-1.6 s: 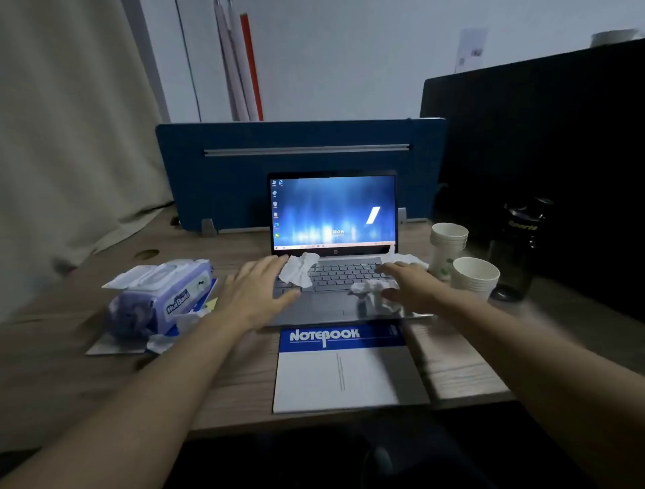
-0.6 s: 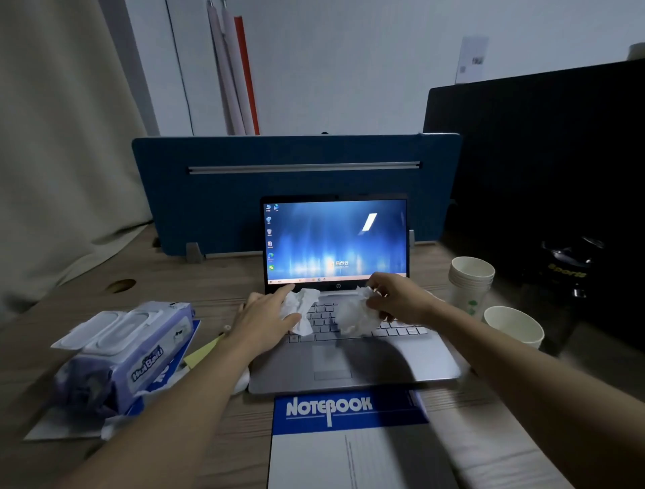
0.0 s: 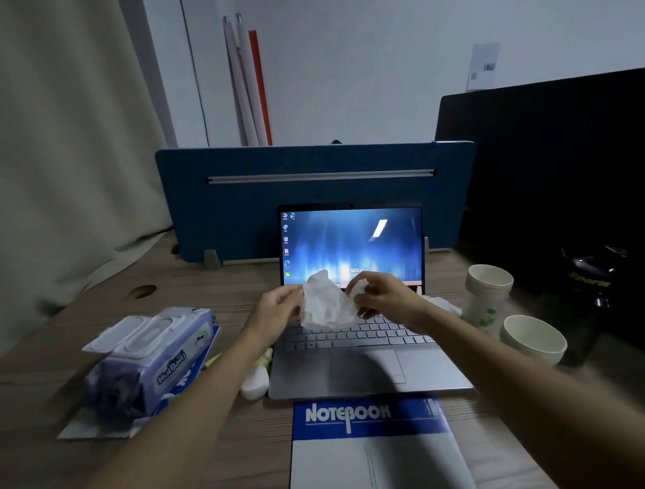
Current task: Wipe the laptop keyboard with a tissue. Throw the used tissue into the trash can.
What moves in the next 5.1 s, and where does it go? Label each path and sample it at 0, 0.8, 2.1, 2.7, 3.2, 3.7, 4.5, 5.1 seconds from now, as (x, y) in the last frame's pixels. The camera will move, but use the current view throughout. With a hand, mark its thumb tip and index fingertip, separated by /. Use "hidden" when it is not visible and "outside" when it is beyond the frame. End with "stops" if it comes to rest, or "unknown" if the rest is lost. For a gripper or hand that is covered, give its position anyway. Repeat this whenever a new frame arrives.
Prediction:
crumpled white tissues: (326, 303) (305, 321) (284, 330) (196, 319) (99, 344) (192, 340) (396, 461) outside
left hand: (301, 292)/(311, 290) (289, 311)/(287, 301) (269, 313)/(277, 318) (179, 312)/(176, 299) (79, 343)/(78, 335) (168, 313)/(182, 312) (368, 413)/(356, 373) outside
right hand: (358, 299)/(352, 298) (407, 315)/(403, 310) (319, 357)/(282, 340) (249, 368)/(233, 354) (187, 411)/(185, 393) (236, 327)/(247, 334) (397, 415)/(393, 407) outside

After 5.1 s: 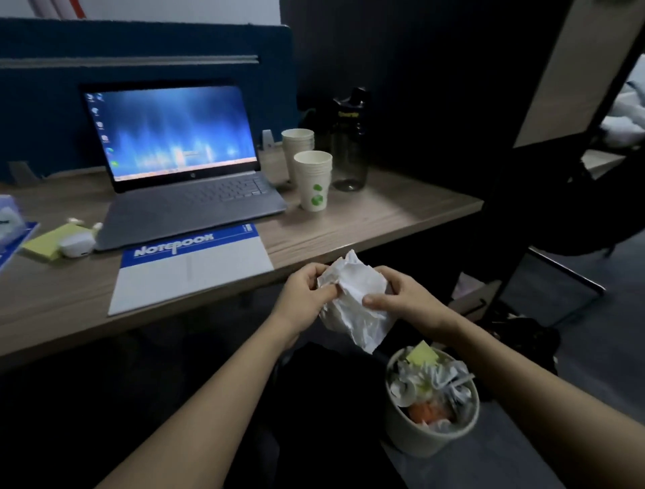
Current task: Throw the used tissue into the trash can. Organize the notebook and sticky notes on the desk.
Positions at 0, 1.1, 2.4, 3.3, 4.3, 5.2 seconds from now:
crumpled white tissues: (356, 300) (430, 369) (406, 389) (406, 389) hidden hidden
purple wet wipes pack: (8, 222) (8, 222) (8, 222) (8, 222) (8, 222) outside
left hand: (338, 290)/(338, 278) (411, 348)/(418, 353) (340, 317)/(348, 315) (140, 277)/(143, 261) outside outside
right hand: (358, 296)/(355, 279) (433, 368)/(437, 366) (382, 323)/(381, 322) (241, 265)/(253, 249) (64, 227)/(81, 216) (19, 225)/(28, 222)

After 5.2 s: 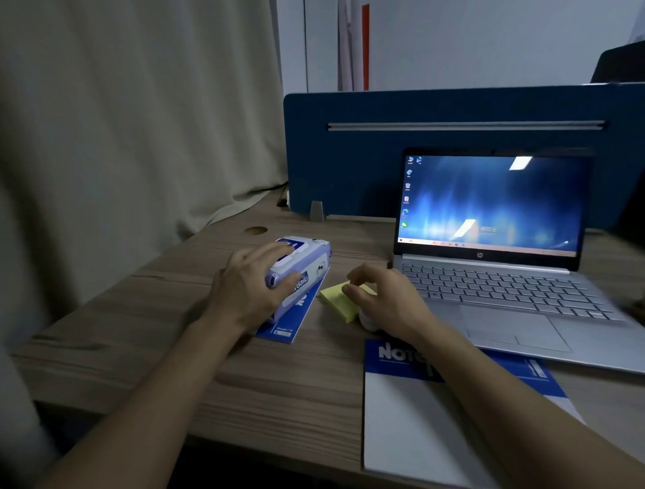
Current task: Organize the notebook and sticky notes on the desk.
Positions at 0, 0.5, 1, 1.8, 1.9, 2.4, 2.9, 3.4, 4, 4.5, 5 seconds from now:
purple wet wipes pack: (295, 270) (288, 266) (215, 257) (201, 265) stops
blue and white notebook: (459, 408) (459, 408) (459, 408) (459, 408) (459, 408) (487, 421) (456, 430) (364, 429) (342, 413) (347, 360) (344, 316)
left hand: (295, 271)/(287, 245) (289, 285)/(251, 241) (214, 262)/(189, 243) (319, 314)/(312, 273) (344, 330)/(340, 286) (457, 420)/(428, 351) (409, 395)/(404, 371) (326, 377)/(322, 353) (286, 313)/(287, 289) (233, 280)/(279, 286) (280, 311)/(300, 300)
right hand: (346, 282)/(347, 277) (352, 291)/(353, 288) (349, 291)/(349, 285) (365, 284)/(363, 282) (382, 282)/(380, 284) (504, 346)/(501, 347) (495, 371)/(489, 346) (399, 397)/(401, 364) (368, 385)/(372, 364) (392, 349)/(404, 351) (394, 321)/(404, 322)

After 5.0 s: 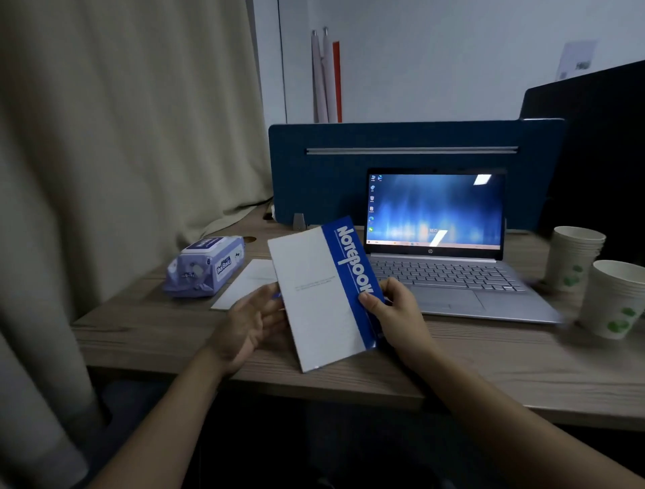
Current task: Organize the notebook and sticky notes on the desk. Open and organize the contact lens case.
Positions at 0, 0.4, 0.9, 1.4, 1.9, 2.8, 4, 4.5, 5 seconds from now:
blue and white notebook: (324, 293) (278, 287) (276, 287) (276, 291) (276, 283) (282, 276) stops
white earbud case: (348, 295) (348, 295) (348, 295) (348, 295) (348, 295) (343, 303) (353, 269) (348, 272) (342, 271)
left hand: (279, 285)/(291, 284) (257, 290)/(254, 268) (261, 278)/(247, 271) (255, 285)/(250, 279) (259, 290)/(260, 282) (286, 283)/(289, 272) (351, 287)/(352, 258) (350, 287)/(347, 262) (343, 283)/(339, 267)
right hand: (360, 293)/(368, 295) (320, 296)/(314, 273) (301, 288)/(298, 286) (278, 324)/(289, 294) (289, 304)/(300, 295) (342, 285)/(340, 272) (351, 275)/(354, 278) (351, 280)/(349, 279) (347, 273)/(347, 270)

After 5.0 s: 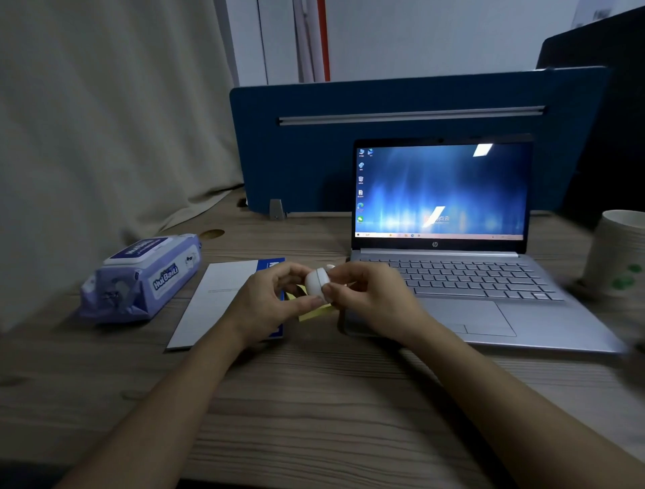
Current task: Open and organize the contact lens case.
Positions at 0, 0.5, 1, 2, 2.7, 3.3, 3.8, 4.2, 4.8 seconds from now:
white earbud case: (317, 284) (327, 278) (306, 275) (304, 278) stops
small white earbud: hidden hidden hidden (318, 263) (311, 281) (311, 281) (306, 283) hidden hidden
small white earbud: hidden hidden hidden hidden hidden hidden (334, 272) (319, 273) (307, 287)
left hand: (320, 301)/(315, 276) (319, 298)/(315, 261) (306, 296)/(303, 271) (303, 299)/(283, 272) (301, 296)/(283, 268) (293, 275)/(285, 264) (289, 272)/(284, 266) (283, 269)/(290, 269) (290, 274)/(294, 268)
right hand: (325, 287)/(326, 280) (344, 262)/(346, 264) (334, 254)/(325, 252) (329, 271)/(328, 264) (340, 262)/(330, 262) (337, 286)/(342, 283) (333, 274)/(335, 270) (323, 277)/(318, 271) (322, 277)/(306, 270)

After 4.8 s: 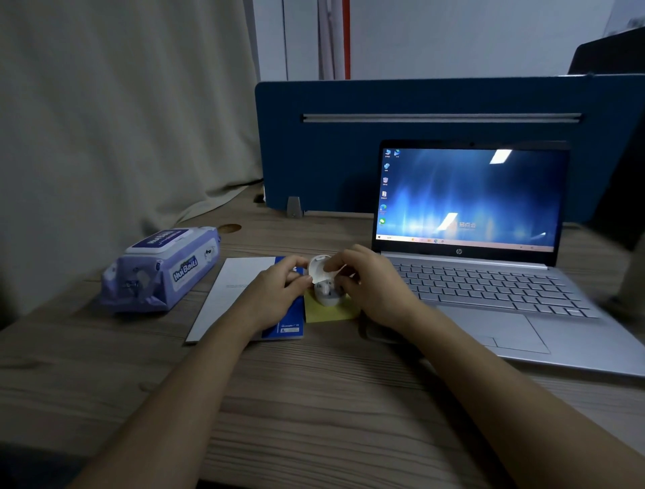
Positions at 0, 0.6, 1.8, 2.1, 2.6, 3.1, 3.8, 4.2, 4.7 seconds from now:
blue and white notebook: (248, 297) (248, 297) (248, 297) (248, 297) (248, 297) (255, 299) (313, 262) (327, 241) (328, 232)
yellow sticky note pad: (331, 307) (331, 307) (324, 296) (279, 303) (245, 304) (252, 309) (314, 269) (327, 246) (326, 236)
white earbud case: (326, 283) (330, 290) (327, 281) (288, 288) (256, 291) (262, 293) (319, 258) (330, 238) (331, 230)
left hand: (311, 273)/(316, 267) (322, 267)/(329, 274) (321, 307)/(312, 249) (280, 317)/(270, 256) (244, 318)/(233, 256) (253, 339)/(233, 262) (287, 289)/(283, 262) (298, 264)/(295, 247) (300, 253)/(297, 236)
right hand: (343, 278)/(328, 270) (378, 265)/(358, 255) (338, 307)/(330, 256) (293, 316)/(290, 263) (261, 322)/(264, 267) (286, 335)/(296, 266) (332, 287)/(350, 276) (350, 257)/(349, 256) (350, 249)/(348, 246)

